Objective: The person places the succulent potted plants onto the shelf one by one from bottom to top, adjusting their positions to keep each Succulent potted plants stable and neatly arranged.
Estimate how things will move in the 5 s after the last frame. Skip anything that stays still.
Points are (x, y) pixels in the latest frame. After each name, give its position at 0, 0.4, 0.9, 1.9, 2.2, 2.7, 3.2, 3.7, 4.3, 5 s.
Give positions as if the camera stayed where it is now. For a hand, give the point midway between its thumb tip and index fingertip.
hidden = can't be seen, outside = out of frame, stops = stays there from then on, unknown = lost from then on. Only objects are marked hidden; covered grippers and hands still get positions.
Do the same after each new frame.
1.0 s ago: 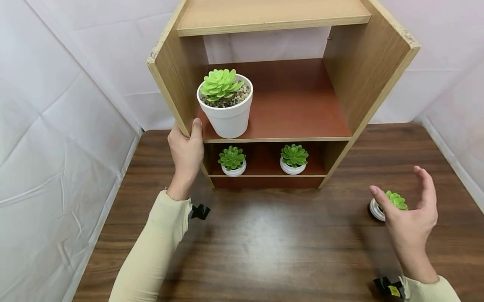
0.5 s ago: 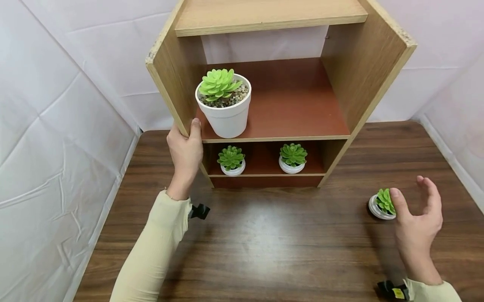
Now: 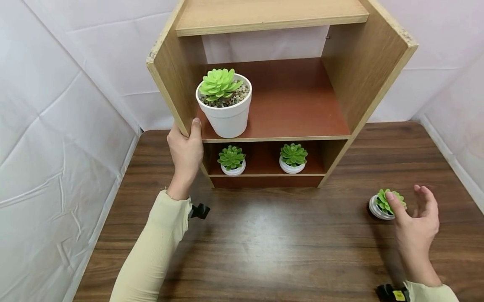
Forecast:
right hand: (400, 188) (396, 191) (389, 194) (379, 199) (380, 200) (380, 200) (380, 200) (380, 200) (381, 198) (381, 196)

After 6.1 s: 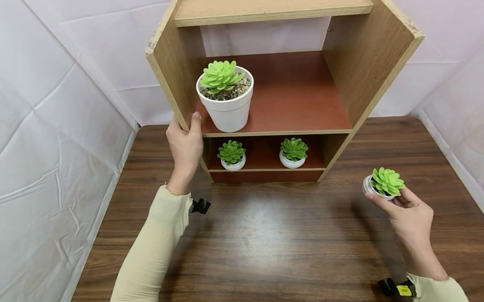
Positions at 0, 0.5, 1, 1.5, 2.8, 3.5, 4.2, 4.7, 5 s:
small succulent in ribbed white pot: (383, 185) (383, 182) (381, 181) (377, 179) (368, 173) (363, 170) (356, 163) (354, 160) (350, 156)
right hand: (374, 184) (374, 182) (372, 182) (368, 180) (360, 175) (356, 172) (349, 166) (347, 164) (343, 161)

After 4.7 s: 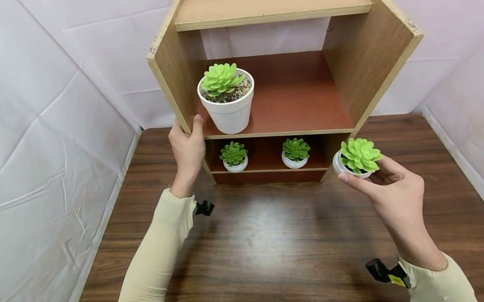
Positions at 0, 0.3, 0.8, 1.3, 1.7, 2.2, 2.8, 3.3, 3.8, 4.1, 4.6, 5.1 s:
small succulent in ribbed white pot: (356, 159) (352, 155) (347, 147) (344, 141) (341, 137) (340, 131) (332, 125) (325, 119) (320, 116) (316, 112) (310, 107) (306, 104)
right hand: (349, 163) (345, 160) (339, 152) (335, 146) (333, 143) (332, 140) (324, 135) (318, 129) (312, 123) (310, 121) (305, 116) (301, 114)

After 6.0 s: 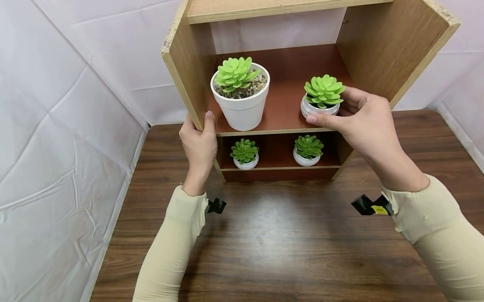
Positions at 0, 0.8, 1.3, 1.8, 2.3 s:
right hand: (316, 106) (336, 116) (342, 123) (325, 154) unknown

